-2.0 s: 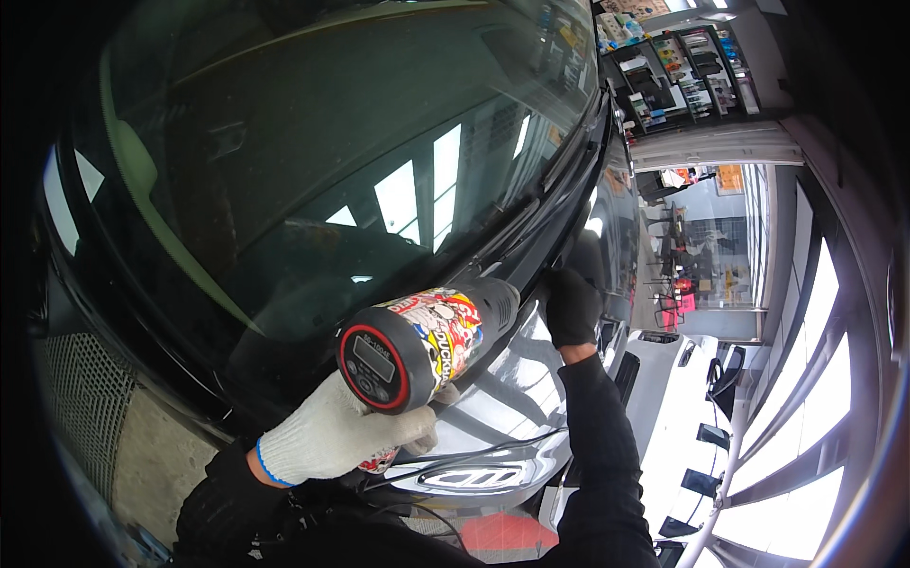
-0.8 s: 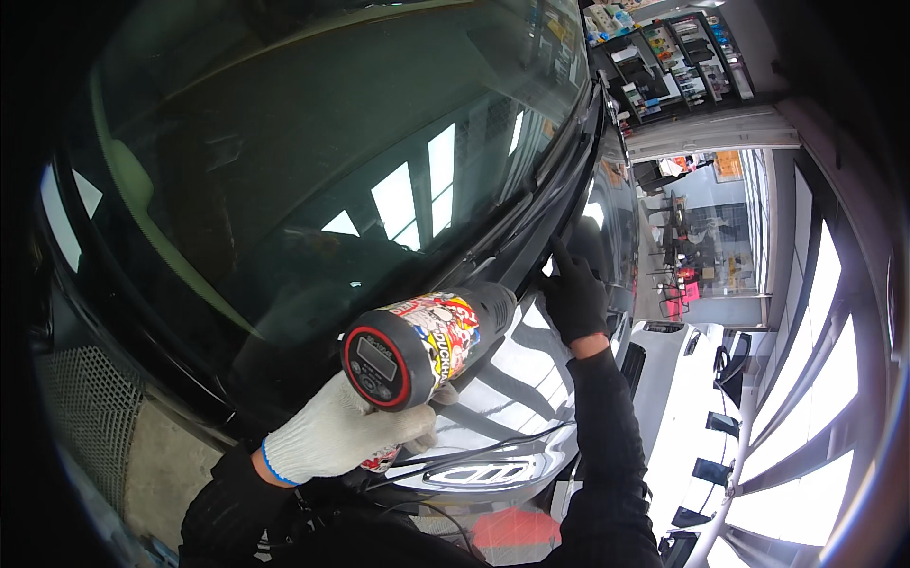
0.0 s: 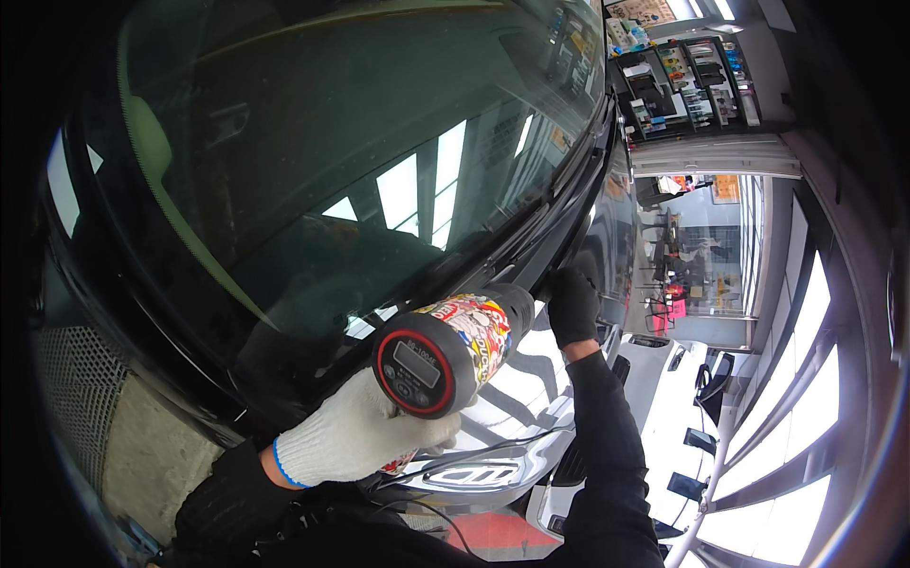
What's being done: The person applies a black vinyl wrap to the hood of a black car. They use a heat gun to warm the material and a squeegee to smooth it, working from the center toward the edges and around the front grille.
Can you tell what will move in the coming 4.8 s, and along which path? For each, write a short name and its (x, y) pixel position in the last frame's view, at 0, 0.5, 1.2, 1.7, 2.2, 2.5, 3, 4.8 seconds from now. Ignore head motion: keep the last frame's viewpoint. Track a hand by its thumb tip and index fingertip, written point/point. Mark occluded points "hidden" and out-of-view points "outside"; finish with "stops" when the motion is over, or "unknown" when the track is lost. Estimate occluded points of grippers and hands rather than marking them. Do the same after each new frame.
sticker-covered heat gun: (458, 341) (456, 352) (450, 345) (450, 349) (449, 352) (446, 351) (450, 340) (396, 459)
left hand: (447, 431)/(458, 401) (448, 436)/(456, 426) (437, 432)/(447, 403) (436, 438)/(446, 408) (437, 434)/(446, 410) (433, 431)/(440, 409) (434, 434)/(447, 405) (396, 522)/(405, 497)
right hand: (552, 282)/(551, 280) (556, 297)/(546, 294) (554, 297)/(549, 272) (555, 301)/(541, 292) (555, 305)/(542, 295) (555, 310)/(547, 299) (550, 300)/(537, 279) (552, 288)/(546, 287)

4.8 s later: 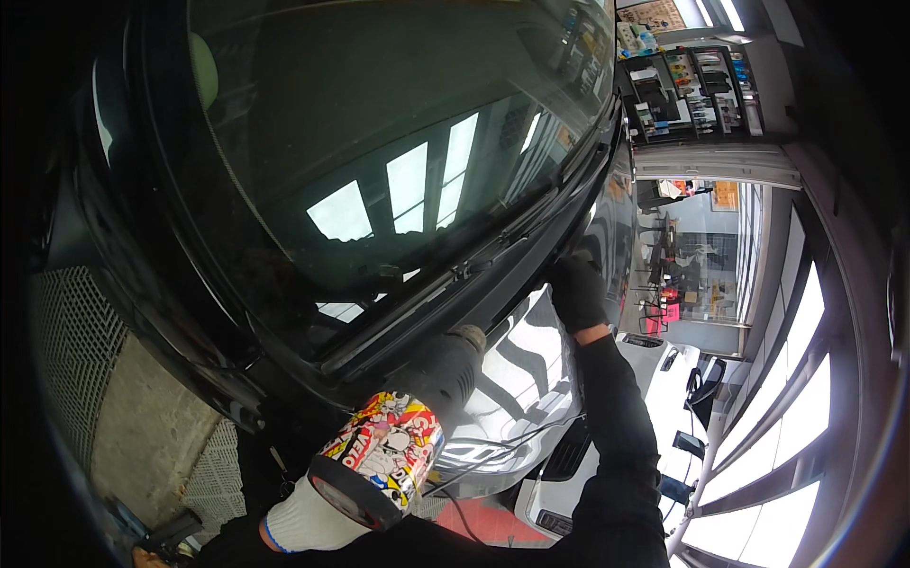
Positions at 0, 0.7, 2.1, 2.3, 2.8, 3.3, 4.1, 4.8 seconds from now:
sticker-covered heat gun: (402, 429) (401, 440) (434, 469) (448, 455) (485, 424) (483, 421) (479, 436) (461, 453)
crumpled black vinyl film: hidden hidden (566, 325) (573, 322) (575, 322) (581, 314) (535, 240) (549, 249)
left hand: (400, 494)/(409, 469) (350, 441)/(406, 449) (446, 522)/(446, 493) (454, 510)/(461, 480) (485, 480)/(494, 450) (482, 478)/(490, 451) (484, 496)/(476, 460) (472, 501)/(464, 473)
right hand: (556, 273)/(550, 272) (562, 279)/(556, 273) (530, 235)/(558, 231) (535, 239)/(550, 236) (539, 231)/(549, 236) (553, 226)/(542, 239) (555, 236)/(546, 249) (547, 267)/(546, 246)

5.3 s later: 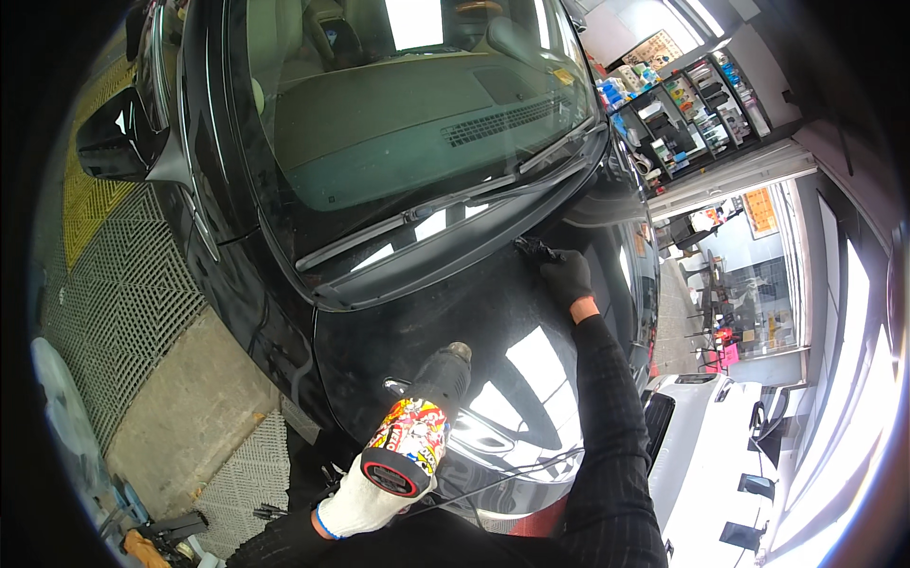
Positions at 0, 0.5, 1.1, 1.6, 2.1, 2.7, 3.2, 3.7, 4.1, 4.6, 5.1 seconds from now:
sticker-covered heat gun: (417, 425) (421, 428) (423, 426) (418, 425) (420, 428) (430, 431) (434, 433) (437, 430) (409, 422) stops
crumpled black vinyl film: (535, 251) (534, 258) (545, 271) (568, 313) (557, 294) (567, 299) (564, 309) (561, 323) (567, 353) (561, 347) (564, 345)
left hand: (426, 477)/(433, 455) (431, 480)/(435, 458) (432, 480)/(441, 458) (422, 481)/(437, 459) (421, 485)/(440, 462) (435, 478)/(451, 454) (438, 474)/(447, 447) (436, 476)/(451, 452) (415, 480)/(428, 457) stops
right hand: (542, 262)/(541, 253) (539, 275)/(541, 266) (541, 283)/(552, 256) (560, 308)/(571, 301) (547, 299)/(558, 288) (556, 300)/(564, 296) (556, 314)/(563, 306) (556, 329)/(560, 321) (537, 320)/(544, 294) (528, 310)/(535, 283) (522, 306)/(522, 291)

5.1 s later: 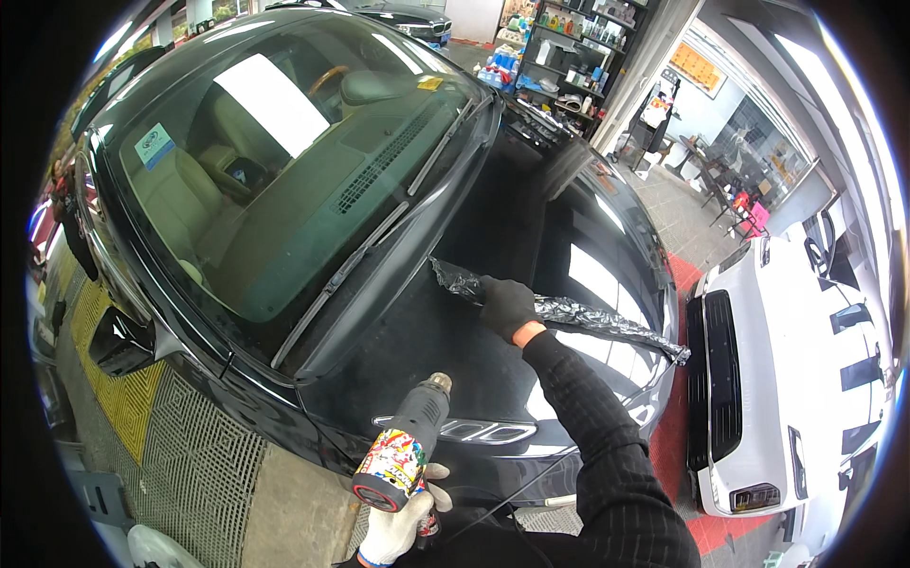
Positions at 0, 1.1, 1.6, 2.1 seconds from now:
sticker-covered heat gun: (401, 449) (444, 445) (559, 466) (566, 466)
left hand: (426, 496)/(433, 472) (465, 493)/(470, 470) (516, 497)/(535, 471) (507, 445)/(515, 424)
right hand: (487, 301)/(481, 288) (520, 322)/(529, 299) (538, 539)/(559, 482) (533, 518)/(546, 499)

